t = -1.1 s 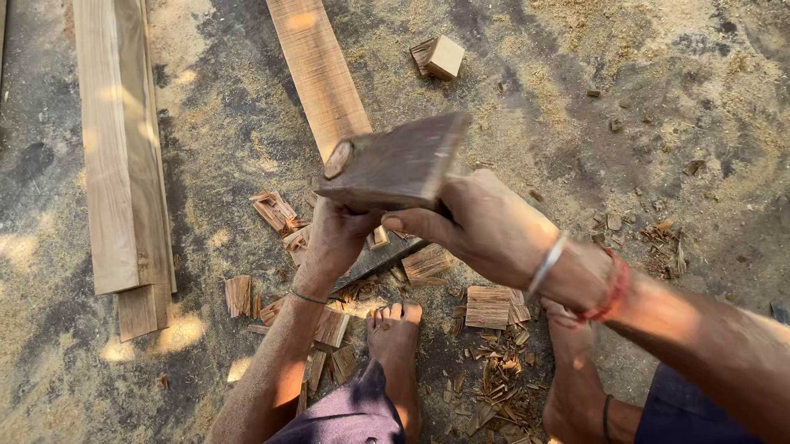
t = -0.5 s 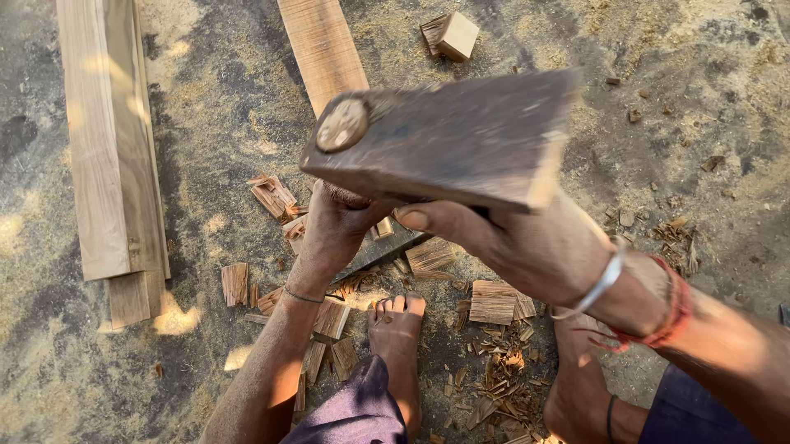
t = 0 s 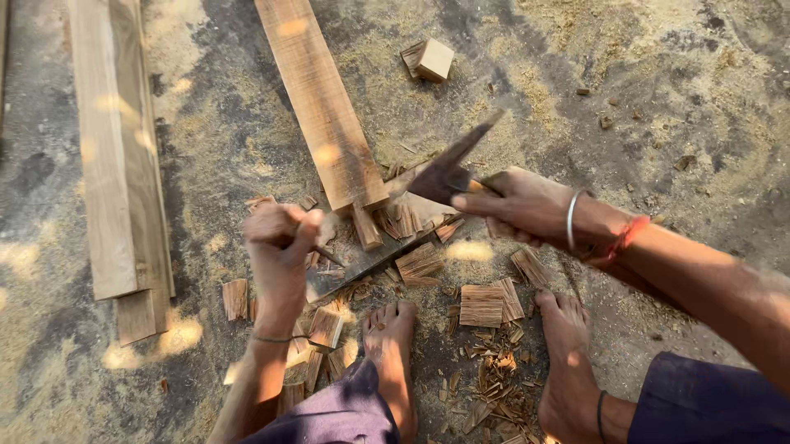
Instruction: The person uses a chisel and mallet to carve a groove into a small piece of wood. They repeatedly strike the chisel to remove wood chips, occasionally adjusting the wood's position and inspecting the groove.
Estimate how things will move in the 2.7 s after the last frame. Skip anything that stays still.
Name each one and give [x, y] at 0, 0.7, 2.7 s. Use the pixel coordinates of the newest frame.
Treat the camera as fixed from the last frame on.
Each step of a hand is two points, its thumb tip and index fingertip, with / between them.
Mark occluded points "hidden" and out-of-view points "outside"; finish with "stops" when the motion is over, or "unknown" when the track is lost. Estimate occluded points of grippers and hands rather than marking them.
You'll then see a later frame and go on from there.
iron adze hammer with wooden handle: [452, 173] [563, 210] [550, 204]
chisel with dark wooden handle: [302, 241] [144, 281] [662, 171]
left hand: [318, 220]/[310, 236] [128, 274]/[119, 283] [264, 144]/[279, 173]
right hand: [464, 210]/[493, 230] [549, 244]/[572, 236] [649, 179]/[676, 161]

